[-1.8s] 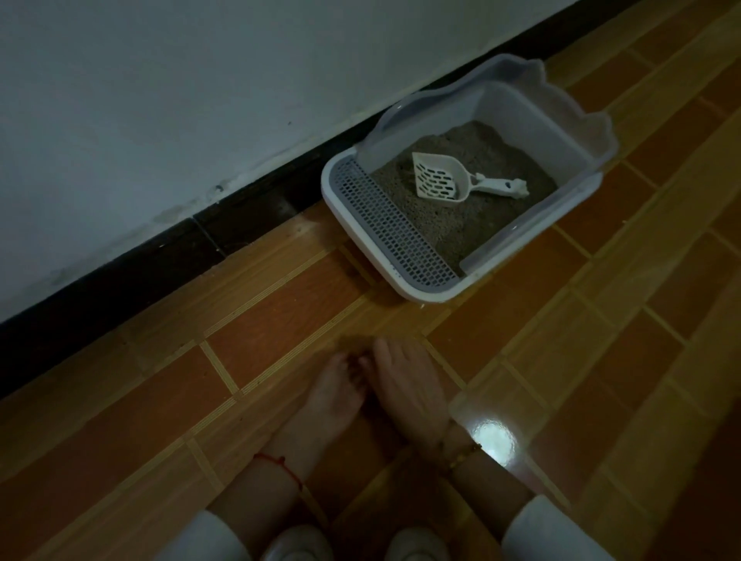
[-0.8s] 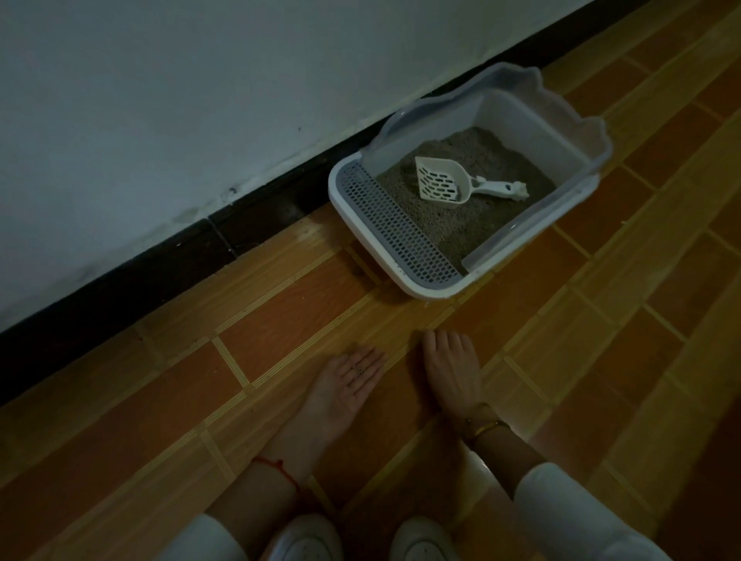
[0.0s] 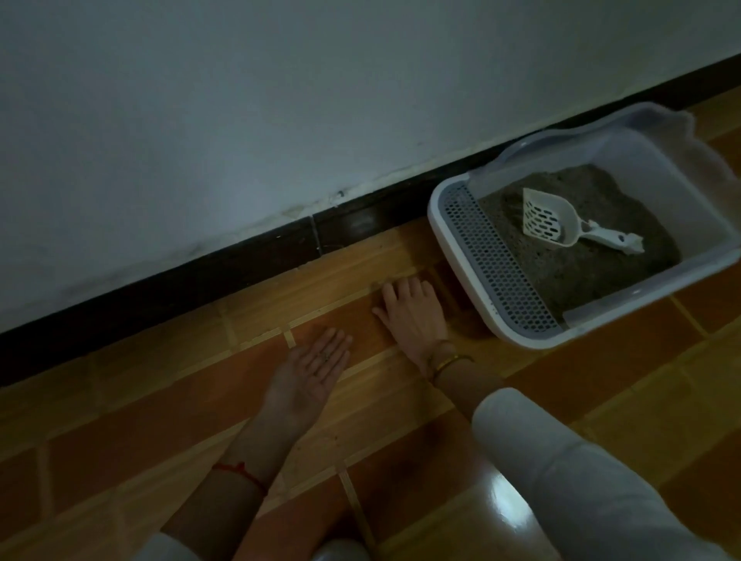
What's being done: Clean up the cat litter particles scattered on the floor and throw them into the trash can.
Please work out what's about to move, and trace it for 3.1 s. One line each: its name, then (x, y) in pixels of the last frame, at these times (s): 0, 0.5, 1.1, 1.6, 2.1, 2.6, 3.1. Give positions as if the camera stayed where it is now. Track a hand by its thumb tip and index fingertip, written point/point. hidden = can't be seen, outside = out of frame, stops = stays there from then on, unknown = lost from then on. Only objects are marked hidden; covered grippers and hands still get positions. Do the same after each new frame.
small gray cat litter particles: (316, 363) (320, 361) (326, 358) (337, 382) (335, 387) (336, 365) (336, 352)
left hand: (314, 346)/(339, 338) (321, 341)/(336, 339) (327, 342)/(350, 334) (340, 364)/(360, 356) (336, 366)/(359, 360) (339, 349)/(360, 340) (336, 339)/(358, 331)
right hand: (375, 302)/(389, 285) (331, 342)/(328, 343) (423, 310)/(422, 309) (385, 342)/(397, 345) (396, 359)/(392, 361) (418, 305)/(432, 305) (420, 291)/(420, 282)

